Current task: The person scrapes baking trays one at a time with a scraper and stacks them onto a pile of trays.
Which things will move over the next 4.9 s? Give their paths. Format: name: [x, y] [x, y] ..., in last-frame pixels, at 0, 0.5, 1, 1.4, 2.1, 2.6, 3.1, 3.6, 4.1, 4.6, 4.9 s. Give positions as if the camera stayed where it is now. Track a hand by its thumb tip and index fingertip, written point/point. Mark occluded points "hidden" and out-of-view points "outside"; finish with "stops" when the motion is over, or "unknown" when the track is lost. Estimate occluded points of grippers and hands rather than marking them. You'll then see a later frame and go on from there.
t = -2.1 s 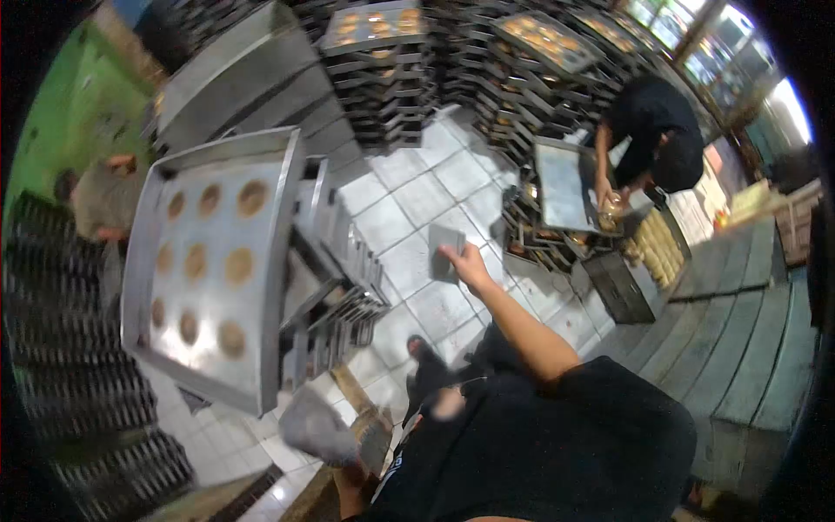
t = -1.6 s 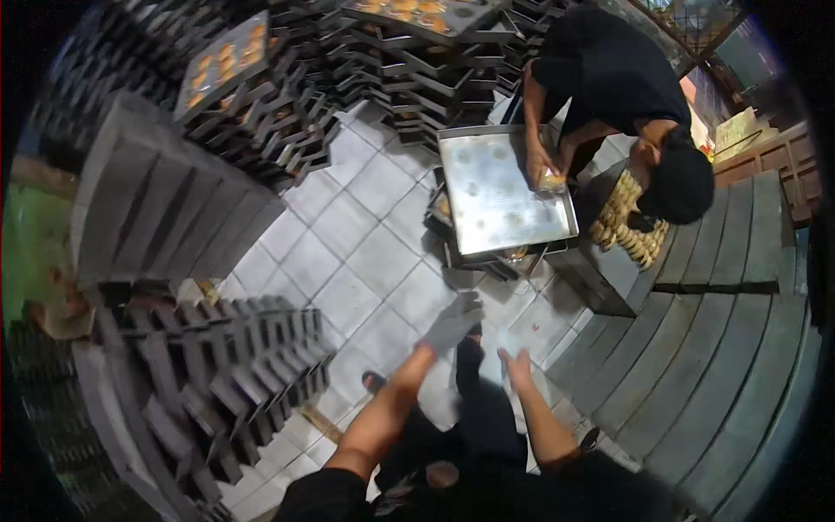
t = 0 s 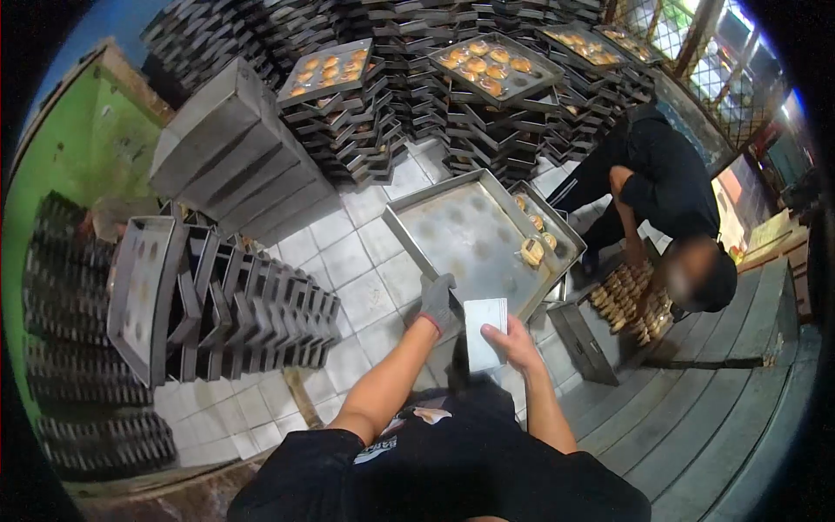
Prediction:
flat rectangular scraper: [485, 334] [489, 311] [405, 301] [239, 328] [203, 214] [217, 290] [234, 280] [230, 349] [162, 285] [224, 202] [252, 226]
metal baking tray with faint marks: [470, 241] [470, 236] [420, 227] [261, 235] [172, 285] [166, 283] [164, 284] [194, 287] [218, 269] [203, 278] [194, 269]
left hand: [453, 280]/[449, 282] [453, 271]/[440, 269] [388, 284]/[388, 278] [260, 345]/[263, 347] [181, 419]/[168, 396] [177, 418]/[181, 418] [172, 421]/[173, 420] [206, 402]/[205, 395] [229, 397]/[190, 371] [229, 421]/[190, 407] [204, 433]/[207, 426]
right hand: [485, 329]/[482, 315] [489, 309]/[489, 290] [417, 291]/[408, 276] [267, 329]/[242, 319] [215, 223]/[203, 205] [233, 290]/[217, 278] [254, 275]/[237, 262] [249, 335]/[227, 329] [187, 296]/[164, 281] [239, 219]/[221, 200] [275, 248]/[257, 233]

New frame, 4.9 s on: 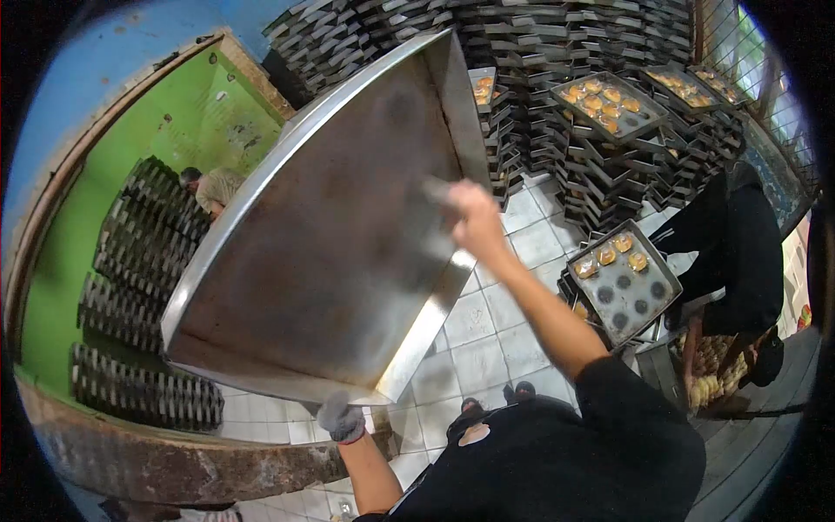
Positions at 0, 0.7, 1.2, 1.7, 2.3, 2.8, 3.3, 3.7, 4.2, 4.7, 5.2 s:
flat rectangular scraper: [438, 193] [474, 172] [362, 204] [246, 247] [325, 269] [346, 284] [447, 330] [545, 368] [610, 413] [632, 353] [468, 338]
metal baking tray with faint marks: [339, 235] [351, 201] [462, 226] [245, 242] [258, 252] stops
metal baking tray with dark round marks: [624, 282] [624, 282] [624, 282] [624, 282] [624, 282] [624, 282] [624, 282] [624, 282] [618, 285] [607, 265] [439, 253]
left hand: [310, 389]/[315, 383] [343, 357]/[318, 334] [325, 328]/[312, 307] [210, 332]/[213, 336] [227, 303]/[229, 304] [225, 302]/[229, 308] [215, 318]/[221, 308] [307, 299]/[307, 280] [593, 316]/[592, 310] [586, 281]/[583, 278] [411, 321]/[414, 324]
right hand: [456, 217]/[442, 200] [473, 187]/[462, 163] [437, 168]/[433, 165] [238, 247]/[238, 237] [317, 268]/[324, 256] [341, 284]/[348, 268] [440, 326]/[456, 318] [542, 365]/[547, 363] [608, 412]/[610, 412] [631, 354]/[632, 353] [488, 344]/[474, 331]

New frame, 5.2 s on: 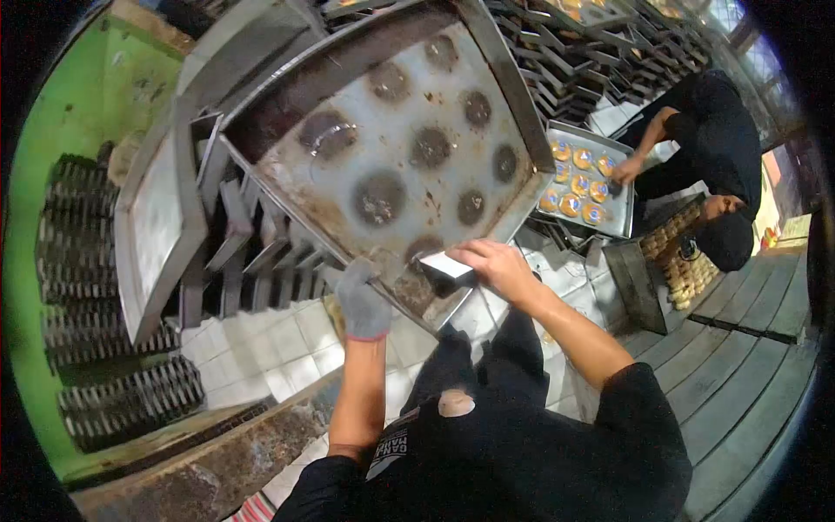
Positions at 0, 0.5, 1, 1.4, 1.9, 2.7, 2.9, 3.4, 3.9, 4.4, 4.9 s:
flat rectangular scraper: [445, 268] [460, 214] [477, 137] [488, 151] [531, 54] [491, 193] [503, 152] [533, 30] [344, 117] [403, 143] [339, 106]
metal baking tray with dark round marks: [391, 157] [415, 146] [406, 151] [400, 135] [429, 135] [445, 129] [535, 136] [338, 121] [210, 173] [254, 188] [255, 183]
left hand: [364, 265]/[371, 269] [410, 248]/[413, 257] [418, 267]/[422, 272] [403, 285]/[406, 287] [439, 280]/[435, 274] [480, 252]/[434, 230] [503, 245]/[477, 220] [381, 236]/[328, 249] [162, 259]/[162, 259] [203, 246]/[208, 239] [198, 287]/[179, 278]
right hand: [473, 272]/[452, 257] [482, 212]/[471, 195] [482, 170]/[468, 153] [520, 149]/[504, 137] [542, 73]/[536, 55] [511, 183]/[499, 174] [547, 91]/[545, 80] [523, 35]/[518, 19] [331, 137]/[320, 119] [394, 151]/[392, 141] [331, 112]/[334, 105]

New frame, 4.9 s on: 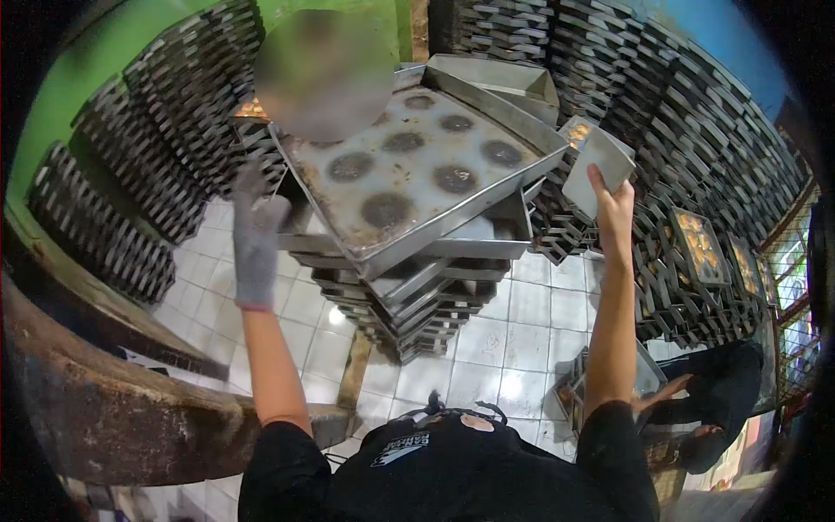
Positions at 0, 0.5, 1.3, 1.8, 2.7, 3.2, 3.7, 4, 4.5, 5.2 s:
flat rectangular scraper: [598, 171] [575, 176] [541, 264] [569, 419] [583, 466] [588, 410] [577, 390] [644, 376] [644, 393] [652, 371]
metal baking tray with golden round marks: [639, 378] [639, 378] [639, 378] [639, 378] [635, 377] [572, 364] [604, 319] [644, 319] [667, 351] [667, 371]
left hand: [281, 201]/[265, 167] [362, 274]/[342, 246] [266, 257]/[266, 245] [519, 393]/[517, 393] [613, 406]/[614, 405] [525, 401]/[525, 401] [534, 416]/[535, 409] [562, 433]/[556, 439] [557, 471]/[558, 479] [570, 482]/[568, 486]
right hand: [591, 169]/[587, 166] [569, 181]/[568, 170] [528, 270]/[527, 257] [575, 414]/[570, 414] [584, 467]/[582, 465] [591, 415]/[586, 412] [585, 405]/[593, 387] [654, 380]/[659, 367] [647, 393]/[648, 387] [654, 383]/[654, 374]

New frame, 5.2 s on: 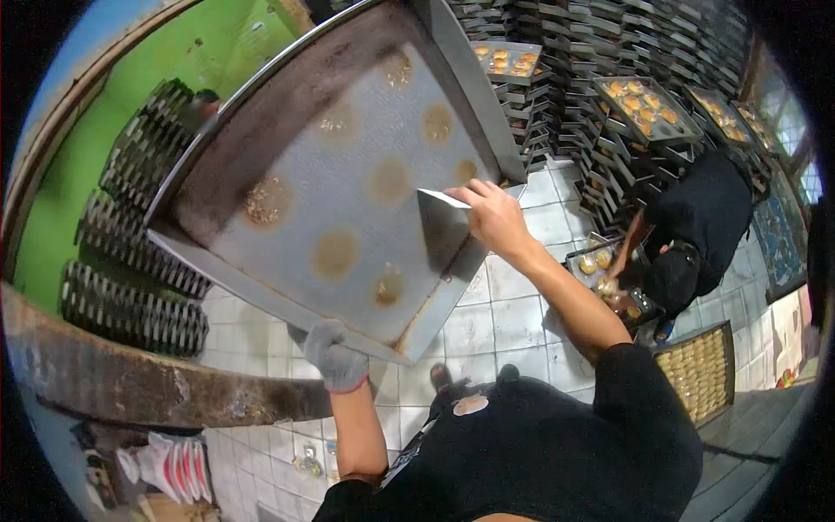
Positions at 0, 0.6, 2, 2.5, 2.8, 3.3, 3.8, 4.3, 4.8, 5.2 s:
flat rectangular scraper: [444, 209] [373, 291] [446, 123] [468, 118] [430, 102] [333, 71] [276, 89] [267, 123] [278, 102] [477, 280]
metal baking tray with golden round marks: [346, 183] [346, 188] [319, 204] [301, 168] [445, 196] [236, 145] [208, 153] [237, 161] [246, 155] [246, 155]
left hand: [327, 326]/[334, 334] [343, 321]/[330, 305] [321, 357]/[320, 353] [311, 329]/[271, 319] [321, 296]/[270, 265] [174, 260]/[172, 247] [133, 174]/[139, 175] [185, 179]/[187, 180] [167, 185]/[166, 181] [258, 247]/[265, 236]
right hand: [466, 223]/[447, 211] [405, 277]/[378, 269] [454, 150]/[447, 130] [453, 136]/[442, 118] [495, 85]/[494, 77] [310, 74]/[308, 44] [272, 81]/[274, 74] [256, 116]/[274, 105] [271, 91]/[278, 87] [476, 273]/[484, 270]

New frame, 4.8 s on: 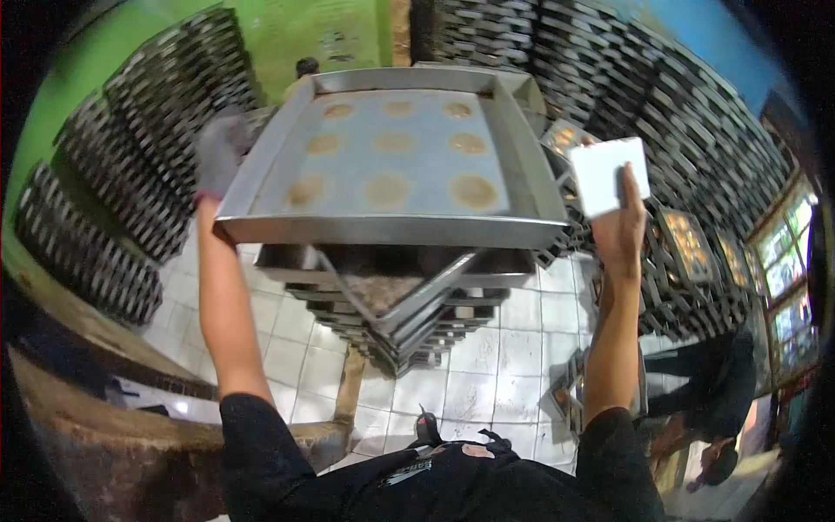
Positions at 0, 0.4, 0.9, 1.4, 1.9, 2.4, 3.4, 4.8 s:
flat rectangular scraper: [609, 176] [593, 389] [571, 451] [572, 456] [485, 414] [460, 420] [491, 379] [561, 403]
metal baking tray with brown round marks: [616, 388] [616, 388] [616, 388] [603, 385] [489, 392] [469, 402] [467, 401] [602, 354]
left hand: [245, 131]/[244, 122] [426, 325]/[429, 306] [586, 403]/[586, 400] [578, 394]/[576, 391] [477, 418]/[465, 409] [458, 434]/[449, 430] [461, 428]/[447, 425] [545, 403]/[532, 384]
right hand: [628, 167]/[606, 151] [598, 385]/[595, 380] [571, 450]/[570, 449] [574, 455]/[570, 452] [487, 417]/[485, 411] [470, 423]/[468, 417] [487, 388]/[490, 384] [563, 407]/[560, 406]

